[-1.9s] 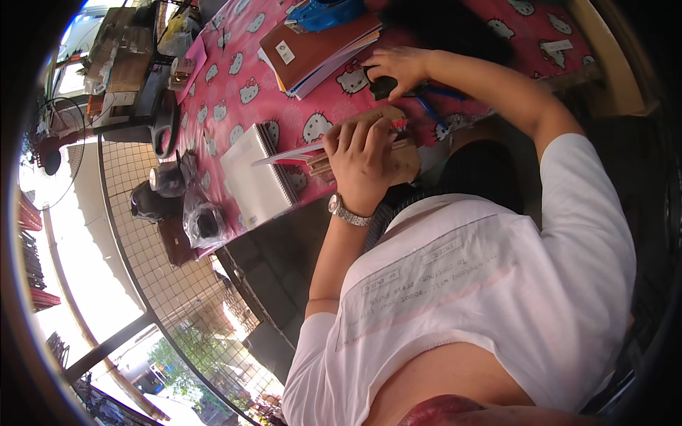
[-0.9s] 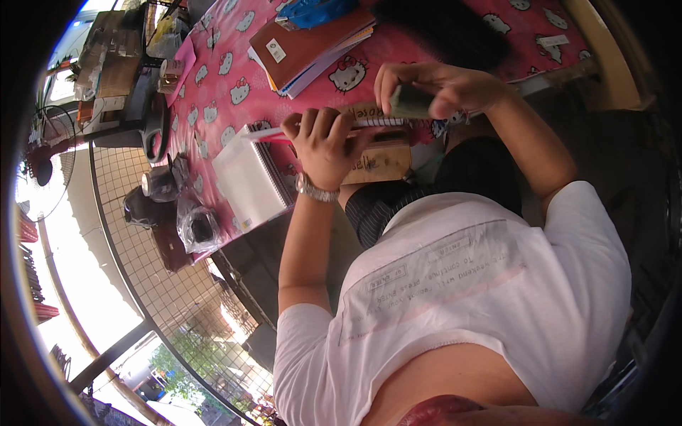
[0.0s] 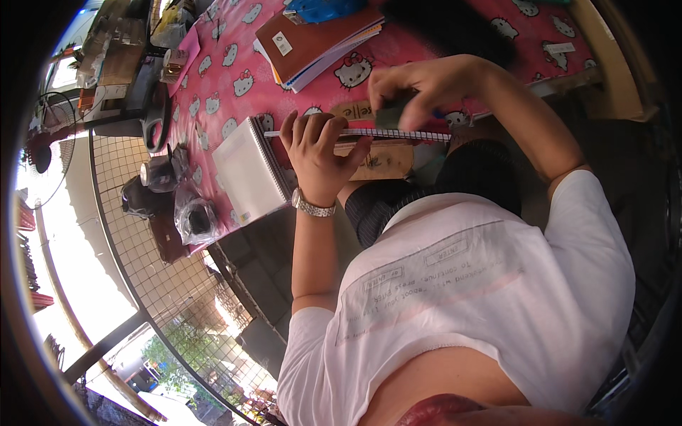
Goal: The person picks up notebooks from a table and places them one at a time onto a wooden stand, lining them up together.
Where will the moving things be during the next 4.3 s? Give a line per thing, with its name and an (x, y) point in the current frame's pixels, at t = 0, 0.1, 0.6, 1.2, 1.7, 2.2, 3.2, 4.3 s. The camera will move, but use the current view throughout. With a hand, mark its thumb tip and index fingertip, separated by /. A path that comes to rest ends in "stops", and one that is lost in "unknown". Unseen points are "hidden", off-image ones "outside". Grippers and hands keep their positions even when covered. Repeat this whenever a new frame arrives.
pink notebook: (362, 135) (363, 132) (369, 129) (352, 134) (353, 132) (344, 136) (334, 133) (243, 176)
dark green rubber pad: (391, 115) (387, 106) (349, 111) (326, 115) (308, 110) (379, 70) stops
blue-handled pliers: (438, 113) (438, 113) (438, 113) (438, 113) (434, 96) (432, 89) (283, 176) (426, 102)
black spiral coil: (432, 136) (439, 134) (437, 124) (402, 126) (378, 123) (356, 124) (316, 109) (270, 160)
left hand: (365, 139)/(344, 127) (353, 138)/(330, 127) (340, 136)/(314, 128) (335, 137)/(308, 124) (304, 137)/(292, 128) (280, 149)/(277, 140) (277, 132)/(275, 125) (232, 216)/(230, 215)
right hand: (409, 133)/(382, 117) (401, 122)/(373, 112) (361, 122)/(333, 116) (341, 124)/(327, 121) (323, 114)/(301, 110) (424, 98)/(418, 70) (312, 183)/(299, 134) (433, 109)/(430, 81)

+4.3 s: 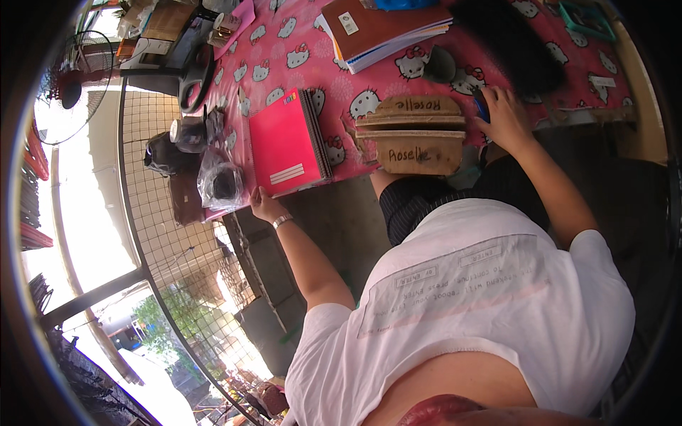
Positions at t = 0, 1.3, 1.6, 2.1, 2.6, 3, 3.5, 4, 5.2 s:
brown notebook: (382, 24) (380, 22) (367, 31) (424, 106) (407, 108) (411, 107) (419, 114) (417, 109) (406, 113)
dark green rubber pad: (439, 65) (439, 65) (439, 65) (439, 65) (439, 65) (439, 65) (439, 65) (439, 65) (475, 97)
blue-handled pliers: (481, 103) (506, 108) stops
blue tape dispenser: (403, 3) outside outside outside stops
black spiral coil: (314, 133) (335, 131) stops
black spiral coil: hidden hidden hidden hidden hidden (514, 57) (510, 108) (504, 111) (503, 118)
left hand: (259, 186)/(256, 185) (355, 59)/(367, 46) (290, 67)/(311, 44) (344, 124)/(361, 105) (470, 106)/(443, 96) (469, 106)/(455, 96) (447, 118)/(453, 103) (450, 114)/(456, 93) (440, 125)/(420, 111)
right hand: (482, 113)/(484, 86) outside (409, 27)/(391, 1) (453, 127)/(452, 85) (462, 35)/(468, 33) (511, 48)/(491, 24) (497, 106)/(479, 97) (497, 118)/(475, 96) (496, 125)/(450, 115)

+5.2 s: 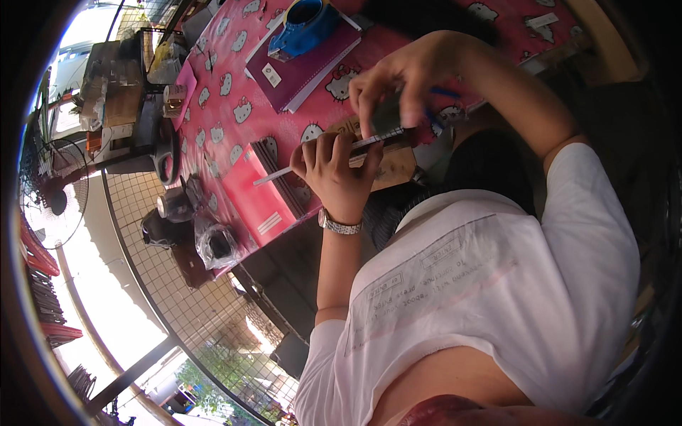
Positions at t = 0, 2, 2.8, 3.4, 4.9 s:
brown notebook: (332, 152) (333, 154) (341, 159) (344, 148) (343, 128)
dark green rubber pad: (388, 114) (324, 136) (295, 135) (285, 134) hidden
blue-handled pliers: (438, 104) (438, 104) (438, 104) (438, 104) (302, 176)
black spiral coil: (426, 120) (390, 128) (376, 159) (387, 133) (333, 95)
left hand: (377, 144)/(352, 139) (330, 155)/(305, 153) (297, 168)/(288, 157) (298, 170)/(291, 162) (282, 156)/(278, 148)
right hand: (418, 133)/(374, 138) (343, 143)/(316, 142) (295, 138)/(281, 144) (311, 146)/(290, 144) (313, 187)/(292, 159)

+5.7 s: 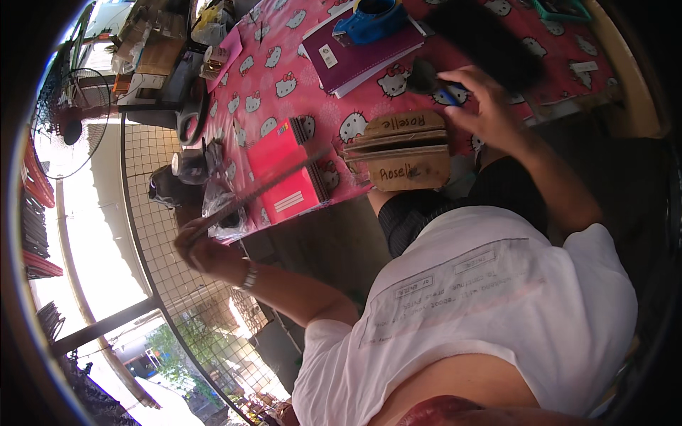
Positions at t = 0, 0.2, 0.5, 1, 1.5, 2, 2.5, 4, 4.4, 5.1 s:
brown notebook: (261, 190) (247, 210) (286, 168) (284, 165) (313, 162) stops
purple notebook: (359, 48) (359, 48) (359, 48) (359, 48) (362, 43) (365, 46) (415, 108) (430, 121) (434, 121) (429, 124)
blue-handled pliers: (451, 95) (473, 106) (493, 112) stops
blue tape dispenser: (372, 20) (372, 20) (372, 20) (367, 25) (355, 12) (371, 15) (380, 18) stops
black spiral coil: (261, 190) (284, 176) (307, 162) (306, 157) (318, 155) (351, 150) stops
black spiral coil: hidden hidden hidden hidden hidden hidden hidden (494, 101) (490, 104) (480, 115)
left hand: (196, 224)/(198, 216) (210, 153)/(216, 151) (275, 138)/(258, 124) (274, 177)/(256, 176) (358, 73)/(353, 63) (296, 90)/(302, 77) (318, 130)/(326, 115) (448, 114)/(429, 114) (444, 114)/(426, 113) (435, 124)/(429, 113)
right hand: (454, 116)/(444, 82) (479, 112)/(471, 86) (459, 82)/(451, 58) (384, 33)/(378, 11) (379, 15)/outside (381, 27)/(372, 9) (435, 125)/(435, 105) (478, 103)/(462, 91) (483, 101)/(463, 98) (472, 119)/(455, 105)

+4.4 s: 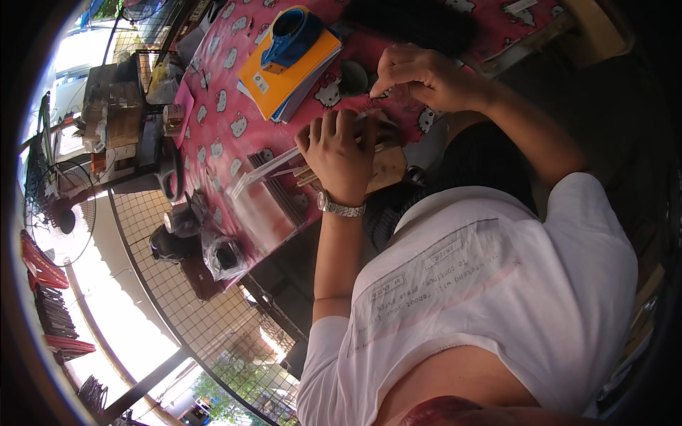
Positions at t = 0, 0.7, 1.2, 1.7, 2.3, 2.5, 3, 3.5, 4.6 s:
purple notebook: (314, 151) (313, 156) (313, 152) (308, 160) (319, 165) (319, 165) (318, 164) (316, 165) (328, 150)
dark green rubber pad: (353, 78) (353, 78) (353, 78) (352, 85) (383, 126) (402, 131) (373, 119) (382, 132) (316, 138)
black spiral coil: (410, 88) (400, 106) (399, 106) (396, 110) (414, 131) (418, 142) (409, 143) (413, 149) (389, 128)
left hand: (370, 115)/(352, 122) (363, 128)/(353, 120) (365, 128)/(355, 115) (367, 137)/(359, 120) (376, 153)/(350, 141) (376, 154)/(350, 144) (372, 160)/(351, 146) (371, 161)/(346, 147) (324, 160)/(293, 155)
right hand: (405, 88)/(377, 95) (394, 112)/(371, 105) (395, 106)/(373, 104) (355, 89)/(350, 86) (410, 133)/(360, 132) (425, 136)/(371, 134) (411, 142)/(366, 142) (397, 150)/(357, 139) (329, 148)/(305, 145)

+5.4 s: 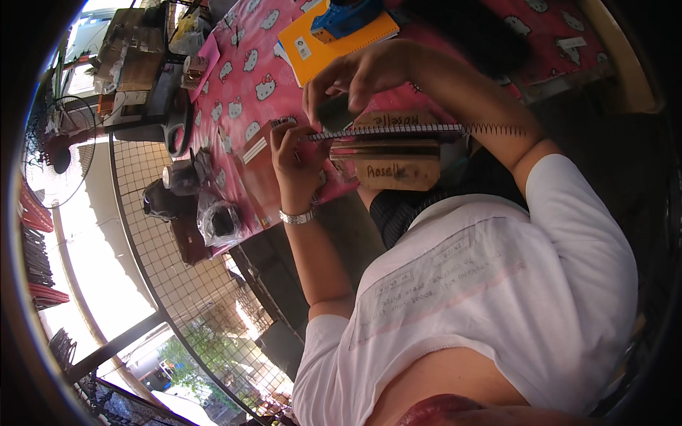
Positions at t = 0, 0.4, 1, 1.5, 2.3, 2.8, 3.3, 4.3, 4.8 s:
purple notebook: (378, 133) (375, 136) (378, 132) (385, 121) (302, 122) (245, 202) (276, 174) stops
yellow notebook: (336, 39) (336, 39) (336, 39) (336, 39) (336, 39) (336, 39) (331, 37) (405, 124) (403, 124)
dark green rubber pad: (335, 112) (320, 119) (385, 73) stops
blue-handled pliers: hidden hidden (468, 94) (320, 155) (424, 124) (456, 89) stops
blue tape dispenser: (347, 16) (347, 16) (347, 16) (347, 16) (347, 16) (347, 16) (334, 10) (362, 4) (362, 4)
black spiral coil: (424, 128) (398, 130) (393, 118) (373, 99) (291, 112) (301, 134) (312, 157) stops
left hand: (327, 143)/(311, 131) (316, 143)/(304, 132) (299, 134)/(293, 123) (301, 131)/(296, 121) (236, 179)/(228, 176) (227, 139)/(225, 134) (355, 55)/(351, 44) (381, 137)/(386, 117) (432, 118)/(409, 110)
right hand: (351, 125)/(323, 122) (342, 122)/(312, 127) (460, 98)/(458, 73) (319, 168)/(304, 140) (384, 104)/(383, 73) (376, 31)/(368, 13) (356, 18)/(351, 1) (433, 159)/(445, 102) (422, 26)/(416, 17)

